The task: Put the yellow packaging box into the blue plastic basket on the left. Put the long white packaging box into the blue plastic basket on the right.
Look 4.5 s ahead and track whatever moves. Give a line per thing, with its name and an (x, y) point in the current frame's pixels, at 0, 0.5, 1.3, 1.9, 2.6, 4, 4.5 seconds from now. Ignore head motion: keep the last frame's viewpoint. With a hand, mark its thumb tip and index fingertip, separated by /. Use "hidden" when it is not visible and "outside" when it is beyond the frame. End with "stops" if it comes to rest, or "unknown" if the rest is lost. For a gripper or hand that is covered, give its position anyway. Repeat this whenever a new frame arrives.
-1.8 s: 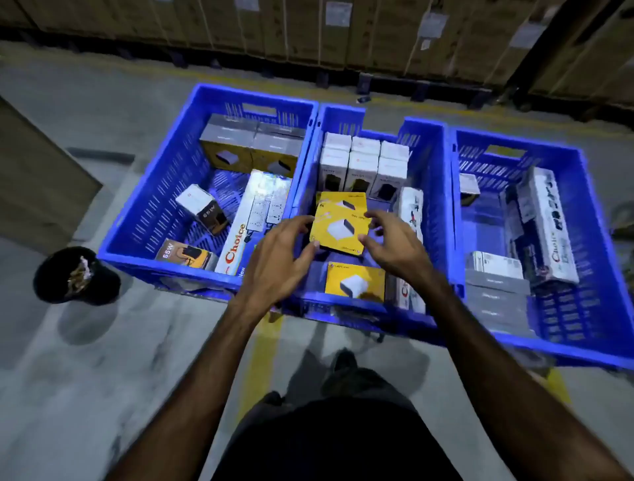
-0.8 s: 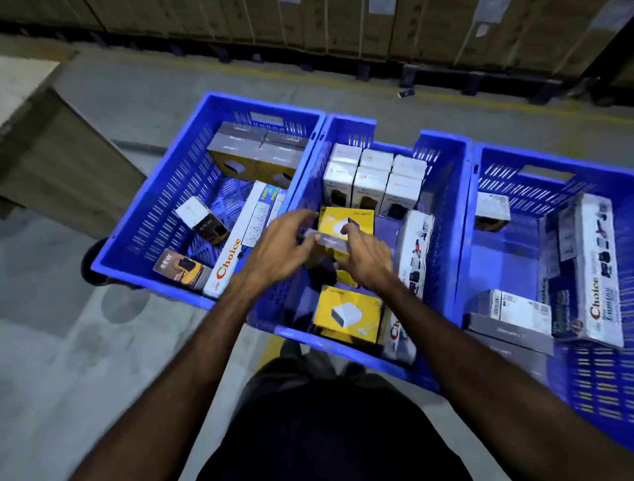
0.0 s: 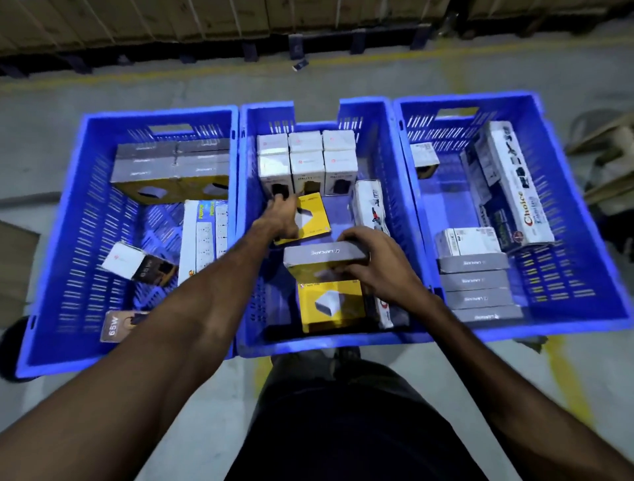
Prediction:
yellow and gray charger box: (325, 260) (334, 241) (276, 179) (180, 200) (148, 214) stops
yellow and gray charger box: (305, 218) (300, 214) (179, 251) (126, 212) (113, 229) stops
long white Choice extension socket box: (205, 238) (205, 238) (205, 238) (205, 238) (205, 238) (157, 242) (188, 179)
left hand: (295, 236)/(291, 201) (296, 226)/(292, 196) (165, 256)/(157, 267) (109, 196)/(84, 196) (153, 265)/(153, 265) (128, 262)/(143, 265) (164, 213)/(195, 209)
right hand: (335, 268)/(339, 245) (348, 244)/(360, 229) (295, 190)/(293, 184) (151, 181)/(168, 188) (191, 220)/(188, 220) (204, 259)/(209, 241) (165, 257)/(207, 179)

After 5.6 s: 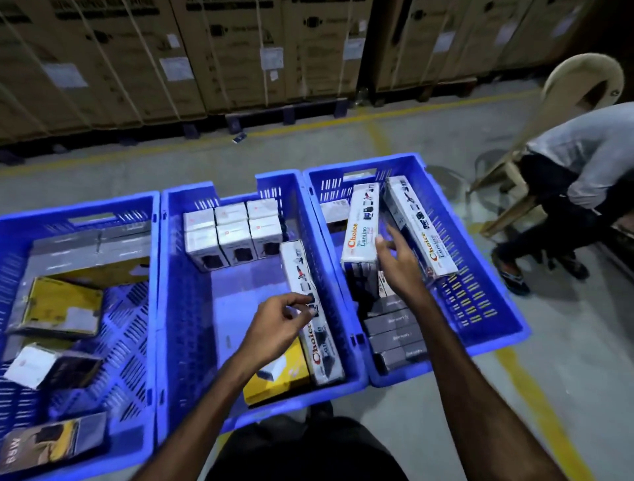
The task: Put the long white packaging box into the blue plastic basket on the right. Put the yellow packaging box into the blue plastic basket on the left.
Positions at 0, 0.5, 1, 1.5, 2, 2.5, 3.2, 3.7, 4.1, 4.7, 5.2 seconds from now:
long white Choice extension socket box: (363, 228) (380, 238) stops
yellow and gray charger box: (386, 305) (386, 305) (386, 305) (402, 299) (409, 281) (443, 226) (228, 261) (123, 304) (114, 304) stops
yellow and gray charger box: (390, 322) (390, 322) (390, 322) (406, 318) (398, 312) (398, 299) (168, 332) (78, 334) (82, 312) stops
left hand: (311, 308)/(312, 301) (387, 320)/(388, 310) (379, 323)/(381, 313) (384, 323)/(383, 315) (376, 317)/(375, 309) (391, 279)/(372, 287) (121, 368)/(116, 386) (28, 334)/(22, 365) (75, 336)/(60, 336) (248, 338)/(243, 334) (369, 332)/(368, 325)
right hand: (379, 239)/(384, 228) (420, 289)/(413, 278) (422, 299)/(412, 285) (427, 293)/(414, 285) (434, 282)/(429, 264) (497, 212)/(485, 208) (261, 270)/(251, 270) (93, 295)/(109, 289) (145, 295)/(141, 298) (311, 319)/(304, 316) (418, 329)/(413, 319)

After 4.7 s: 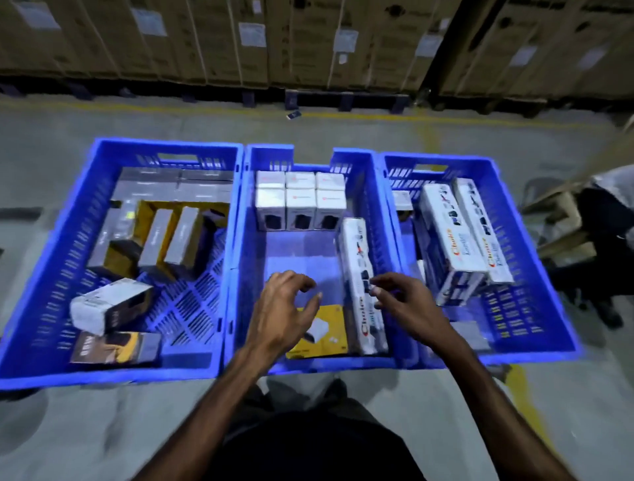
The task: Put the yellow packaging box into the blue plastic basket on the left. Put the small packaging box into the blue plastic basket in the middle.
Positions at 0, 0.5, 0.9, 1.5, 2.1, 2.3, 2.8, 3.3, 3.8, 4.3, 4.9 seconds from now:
yellow and gray charger box: (466, 330) (466, 330) (466, 330) (460, 319) (452, 293) (460, 267) (441, 224) (245, 262) (214, 283) stops
yellow and gray charger box: (474, 343) (474, 343) (474, 343) (467, 342) (476, 327) (478, 310) (373, 241) (152, 264) (170, 306) (172, 291) (172, 291)
small white and brown 65W box: (112, 305) (112, 305) (112, 305) (112, 305) (112, 305) (112, 305) (112, 305) (112, 305) (112, 305) (112, 305) (144, 295)
left hand: (317, 293)/(311, 289) (429, 316)/(428, 309) (434, 341)/(437, 337) (441, 333)/(438, 326) (491, 328)/(476, 300) (473, 310)/(441, 300) (355, 263)/(352, 270) (119, 292)/(121, 305) (139, 287)/(136, 296) (91, 329)/(91, 325) (127, 320)/(99, 295)
right hand: (376, 291)/(371, 286) (471, 326)/(465, 316) (473, 331)/(470, 318) (467, 324)/(463, 308) (476, 296)/(464, 279) (498, 278)/(495, 260) (485, 247)/(477, 241) (268, 255)/(280, 265) (204, 246)/(202, 241) (196, 301)/(191, 305) (151, 345)/(148, 345)

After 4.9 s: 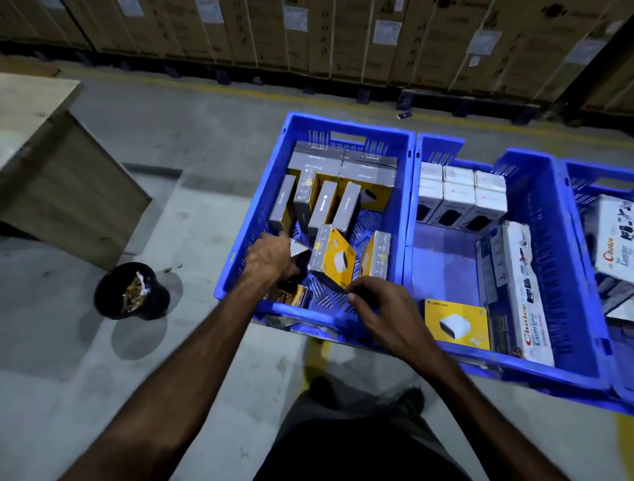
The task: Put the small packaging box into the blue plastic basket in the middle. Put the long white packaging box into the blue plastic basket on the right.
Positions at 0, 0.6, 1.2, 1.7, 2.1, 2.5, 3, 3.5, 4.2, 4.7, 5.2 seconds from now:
small white and brown 65W box: (291, 256) (255, 244) (242, 269) (224, 274) (302, 241) (447, 242) (411, 239) stops
small white and brown 65W box: (287, 295) (287, 295) (300, 291) (282, 271) (376, 235) (482, 275) (470, 257) stops
small white and brown 65W box: (576, 218) (576, 218) (576, 218) (576, 218) (576, 218) (576, 218) (576, 218) (576, 218) (576, 218) (558, 217) (544, 215)
small white and brown 65W box: (625, 307) (625, 307) (625, 307) (625, 307) (625, 307) (625, 307) (625, 307) (625, 307) (609, 305) (588, 304) (592, 320)
left hand: (298, 272)/(278, 245) (253, 265)/(242, 246) (217, 299)/(239, 284) (202, 298)/(212, 293) (303, 259)/(299, 251) (467, 246)/(445, 238) (523, 289)/(515, 287) outside (611, 234)/(626, 232) (584, 223)/(583, 218) (562, 224)/(556, 215)
right hand: (351, 294)/(347, 294) (315, 279)/(313, 280) (281, 298)/(274, 282) (268, 285)/(281, 261) (393, 232)/(402, 228) (503, 274)/(509, 283) (562, 303)/(562, 297) outside outside (624, 324)/(612, 288) (604, 333)/(619, 304)

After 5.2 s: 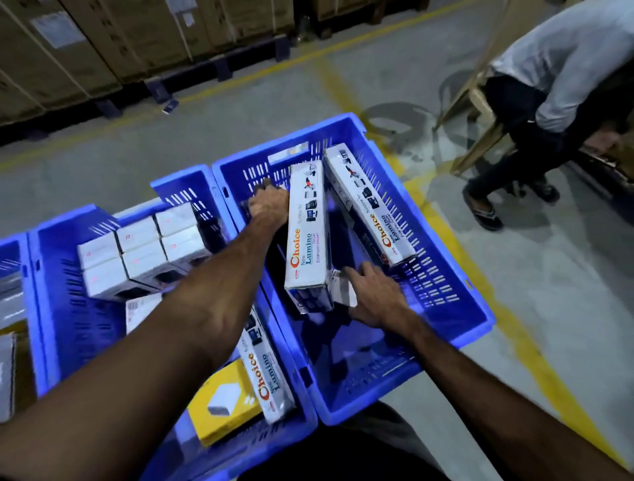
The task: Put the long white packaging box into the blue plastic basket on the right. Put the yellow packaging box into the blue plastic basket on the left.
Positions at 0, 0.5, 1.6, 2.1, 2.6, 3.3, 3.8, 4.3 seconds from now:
small white and brown 65W box: (269, 203) (281, 192) (169, 428) (122, 369) (98, 317) stops
small white and brown 65W box: (344, 289) (383, 278) (260, 331) (186, 337) (149, 301) stops
long white Choice extension socket box: (263, 362) (263, 362) (263, 362) (263, 362) (263, 362) (240, 324) (201, 331) (271, 227)
left hand: (279, 211)/(274, 200) (287, 210)/(262, 182) outside/(178, 459) (59, 448)/(51, 443) (163, 446)/(162, 435) (281, 352)/(236, 324) (223, 357)/(160, 320) (289, 252)/(252, 207)
right hand: (342, 311)/(347, 268) (382, 278)/(394, 253) (275, 368)/(272, 358) (148, 399)/(167, 375) (214, 400)/(212, 399) (283, 352)/(278, 355) (283, 359)/(280, 367) (276, 368)/(277, 370)

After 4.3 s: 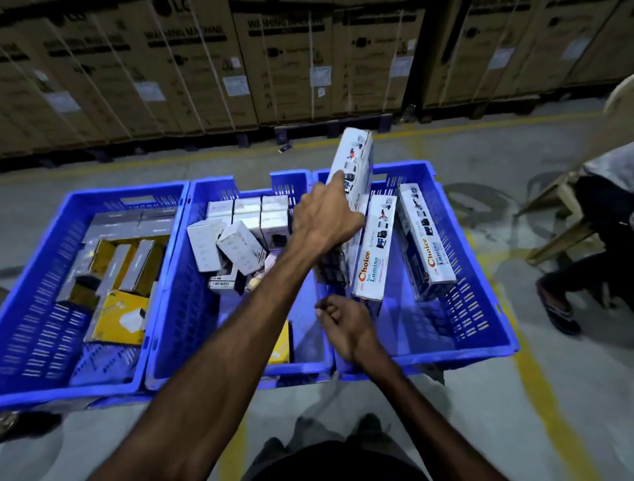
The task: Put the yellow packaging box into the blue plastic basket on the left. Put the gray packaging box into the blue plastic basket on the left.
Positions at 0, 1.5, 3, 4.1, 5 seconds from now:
long white Choice extension socket box: (347, 198) (356, 235) stops
yellow and gray charger box: (278, 345) (257, 345) (121, 288) (53, 344) (53, 344)
left hand: (354, 214)/(339, 182) (207, 328)/(210, 319) (58, 386)/(72, 377) (43, 356)/(45, 351) (24, 268)/(30, 265)
right hand: (314, 309)/(314, 315) (257, 341)/(254, 321) (91, 282)/(102, 269) (115, 306)/(109, 308) (86, 257)/(127, 242)

